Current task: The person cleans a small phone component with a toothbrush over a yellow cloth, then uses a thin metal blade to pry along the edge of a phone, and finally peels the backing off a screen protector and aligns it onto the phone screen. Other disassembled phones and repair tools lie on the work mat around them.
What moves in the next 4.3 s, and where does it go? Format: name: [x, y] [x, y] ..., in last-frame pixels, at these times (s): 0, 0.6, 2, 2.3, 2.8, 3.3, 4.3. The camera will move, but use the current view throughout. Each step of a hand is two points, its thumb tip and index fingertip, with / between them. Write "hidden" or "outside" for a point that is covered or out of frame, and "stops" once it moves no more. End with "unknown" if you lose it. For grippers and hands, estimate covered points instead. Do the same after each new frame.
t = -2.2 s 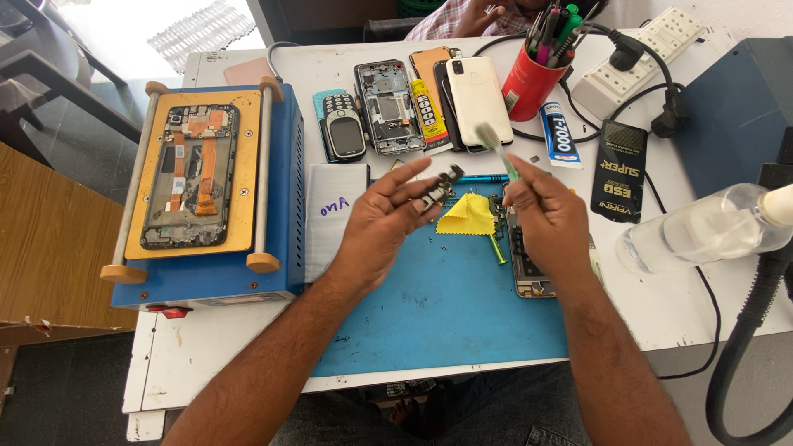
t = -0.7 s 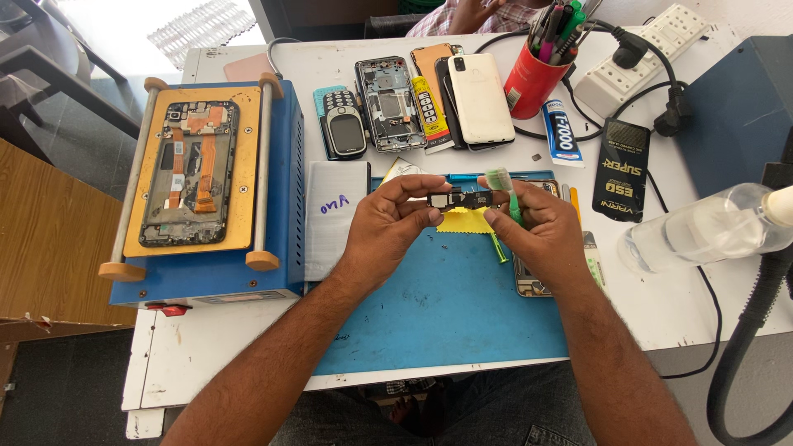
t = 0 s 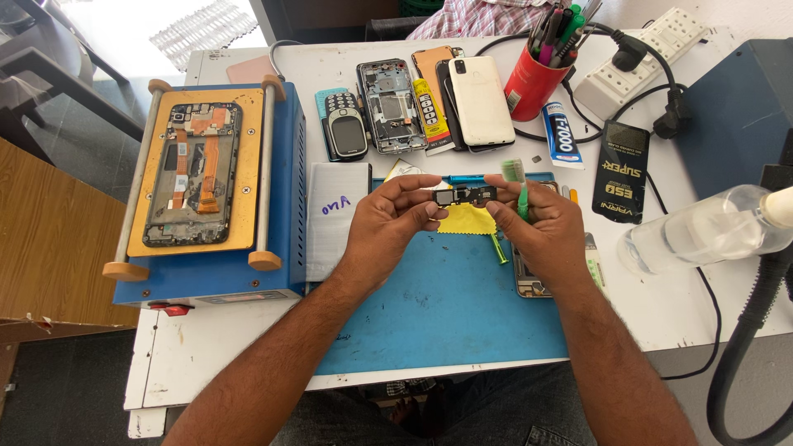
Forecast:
green toothbrush: [523, 204] [526, 203] [506, 214] [495, 219] [486, 198] [472, 208] [457, 220]
small black speaker module: [465, 195] [468, 195] [461, 225] [448, 243] [438, 194] [422, 190] [420, 175]
left hand: [431, 206]/[436, 183] [434, 208]/[437, 180] [453, 226]/[454, 218] [453, 229]/[453, 228] [432, 213]/[435, 182] [414, 201]/[387, 132] [411, 192]/[366, 127]
right hand: [488, 207]/[491, 180] [491, 206]/[494, 178] [480, 215]/[475, 219] [469, 225]/[471, 234] [485, 206]/[476, 172] [469, 220]/[462, 182] [458, 231]/[445, 194]

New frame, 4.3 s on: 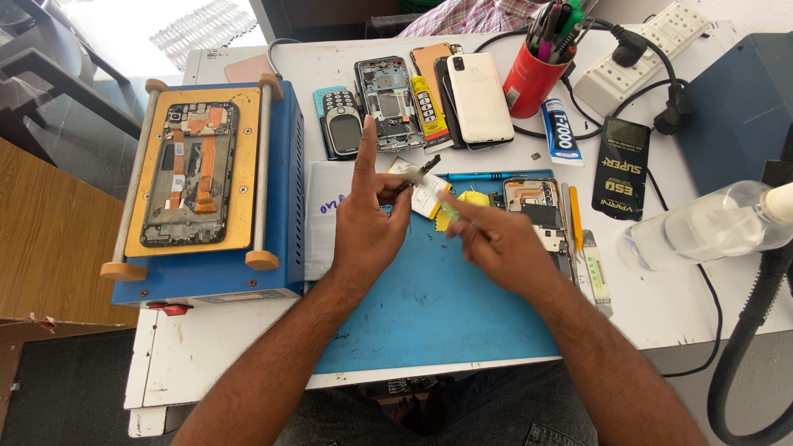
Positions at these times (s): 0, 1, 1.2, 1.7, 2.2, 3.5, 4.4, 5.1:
green toothbrush: [456, 218] [519, 197] [517, 197] [510, 201] [484, 216] [498, 223] [506, 225] [526, 231]
small black speaker module: [419, 173] [462, 203] [459, 205] [459, 215] [440, 205] [450, 218] [445, 221] [459, 213]
left hand: [410, 190]/[364, 125] [439, 212]/[444, 176] [434, 206]/[443, 178] [435, 207]/[446, 182] [425, 202]/[433, 197] [439, 218]/[449, 206] [427, 194]/[434, 186] [439, 214]/[447, 197]
right hand: [457, 229]/[445, 192] [473, 218]/[477, 192] [472, 220]/[477, 194] [468, 233]/[476, 210] [471, 222]/[462, 189] [471, 234]/[467, 202] [477, 223]/[465, 185] [483, 224]/[480, 202]

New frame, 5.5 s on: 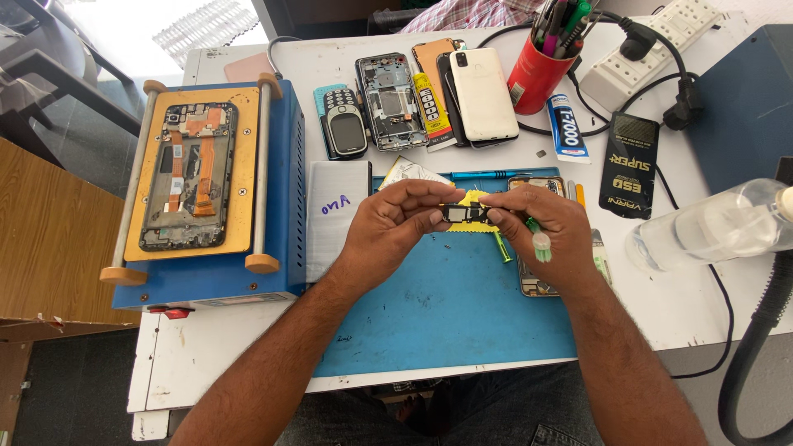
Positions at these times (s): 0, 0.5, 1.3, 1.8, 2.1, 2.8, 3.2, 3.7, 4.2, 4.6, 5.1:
green toothbrush: [533, 228] [529, 227] [523, 234] [516, 241] [515, 242] [525, 239] stops
small black speaker module: [467, 214] [470, 217] [457, 216] [455, 221] [454, 221] [462, 214] [457, 220] [461, 223] [449, 218] stops
left hand: [438, 214]/[449, 193] [440, 227]/[449, 196] [448, 229]/[448, 212] [450, 230]/[454, 219] [450, 228]/[457, 217] [436, 215]/[447, 207] [455, 236]/[456, 217] [452, 235]/[454, 221] [427, 222]/[446, 186] [414, 194]/[440, 173] [431, 206]/[444, 184]
right hand: [488, 216]/[486, 198] [490, 215]/[486, 203] [475, 229]/[478, 196] [472, 234]/[479, 221] [471, 237]/[478, 226] [478, 233]/[490, 213] [476, 232]/[485, 214] [476, 243]/[487, 215] [475, 237]/[484, 218] stops

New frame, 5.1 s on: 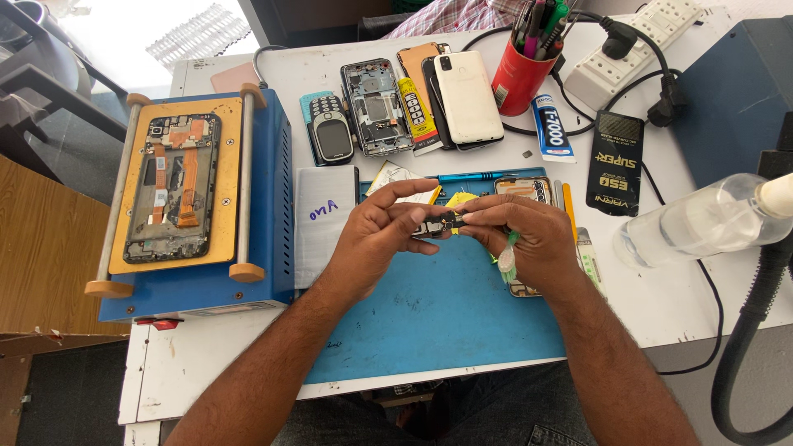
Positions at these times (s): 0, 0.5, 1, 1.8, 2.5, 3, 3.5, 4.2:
green toothbrush: [512, 238] [493, 255] [588, 201] [520, 193] [568, 137] [577, 151] [582, 234] [588, 220]
small black speaker module: [436, 224] [442, 272] stops
yellow cloth: [461, 203] [461, 203] [461, 203] [478, 212] [537, 155] [497, 163] stops
black motherboard cover plate: hidden hidden [536, 243] [536, 243] [536, 243] [536, 243] [536, 243] [536, 215]
left hand: [420, 209]/[433, 187] [418, 211]/[426, 199] [436, 229]/[443, 220] [439, 228]/[443, 210] [441, 225]/[444, 211] [442, 226]/[445, 211] [444, 229]/[446, 214] [447, 228]/[454, 218]
right hand: [465, 233]/[471, 217] [471, 271]/[462, 255] [575, 212]/[566, 181] [499, 194]/[507, 183] [538, 144]/[542, 141] [553, 158]/[553, 144] [548, 251]/[557, 218] [557, 222]/[558, 212]

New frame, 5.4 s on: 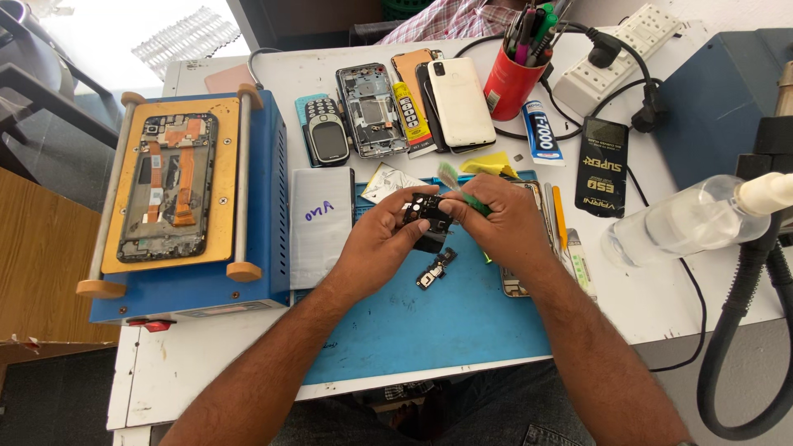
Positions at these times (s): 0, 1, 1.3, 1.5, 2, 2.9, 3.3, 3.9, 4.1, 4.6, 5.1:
green toothbrush: [477, 204] [484, 213] [475, 226] [471, 218] [462, 205] [482, 236] [481, 235] [476, 236] [462, 234] [449, 244] [466, 232]
black motherboard cover plate: [428, 221] [424, 213] [419, 222] [409, 212] [405, 210] [392, 196] [400, 203] [409, 212] [417, 214] [413, 210] [397, 200]
left hand: [426, 225]/[437, 190] [411, 218]/[414, 161] [433, 249]/[422, 175] [404, 228]/[420, 168] [392, 218]/[407, 160] [375, 187]/[384, 143] [381, 193]/[396, 151] [397, 206]/[407, 160] [410, 235]/[406, 156] [404, 236]/[396, 151] [375, 187]/[386, 144]
right hand: [440, 210]/[447, 197] [448, 211]/[445, 197] [438, 239]/[435, 205] [469, 213]/[438, 186] [467, 209]/[453, 166] [469, 230]/[453, 196] [462, 236]/[450, 203] [462, 231]/[452, 195] [446, 230]/[440, 193] [430, 237]/[426, 196] [449, 232]/[443, 197]

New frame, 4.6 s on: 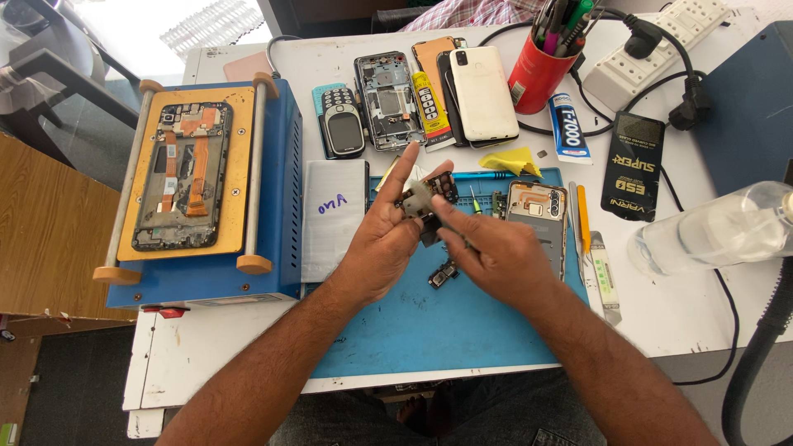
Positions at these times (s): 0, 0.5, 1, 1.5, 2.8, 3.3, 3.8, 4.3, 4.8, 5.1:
green toothbrush: [465, 242] [483, 230] [618, 157] [608, 208] [651, 247] [618, 248] [488, 260] [484, 254] stops
black motherboard cover plate: [429, 206] [410, 196] hidden hidden hidden hidden [425, 263] [413, 261] stops
opened gold-edged phone body: [534, 242] [534, 242] [534, 242] [534, 242] [576, 238] [552, 235] stops
metal tweezers: [575, 219] [575, 219] [575, 219] [575, 219] [575, 219] [575, 219] [575, 219] [599, 250] [519, 231] [482, 200]
left hand: [418, 232]/[414, 144] [390, 181]/[403, 137] [416, 220]/[442, 177] [417, 263]/[435, 250] [445, 266]/[449, 241] [444, 261]/[450, 239] [430, 227]/[438, 218] [432, 234]/[437, 221] [364, 202]/[387, 173] [400, 347]/[420, 324]
right hand: [445, 234]/[443, 192] [465, 229]/[460, 193] [608, 144]/[618, 116] [577, 206]/[584, 203] [612, 251]/[615, 240] [584, 249]/[592, 239] [482, 272]/[483, 231] [578, 239]/[584, 226] [500, 226]/[497, 211] [469, 198]/[469, 185]

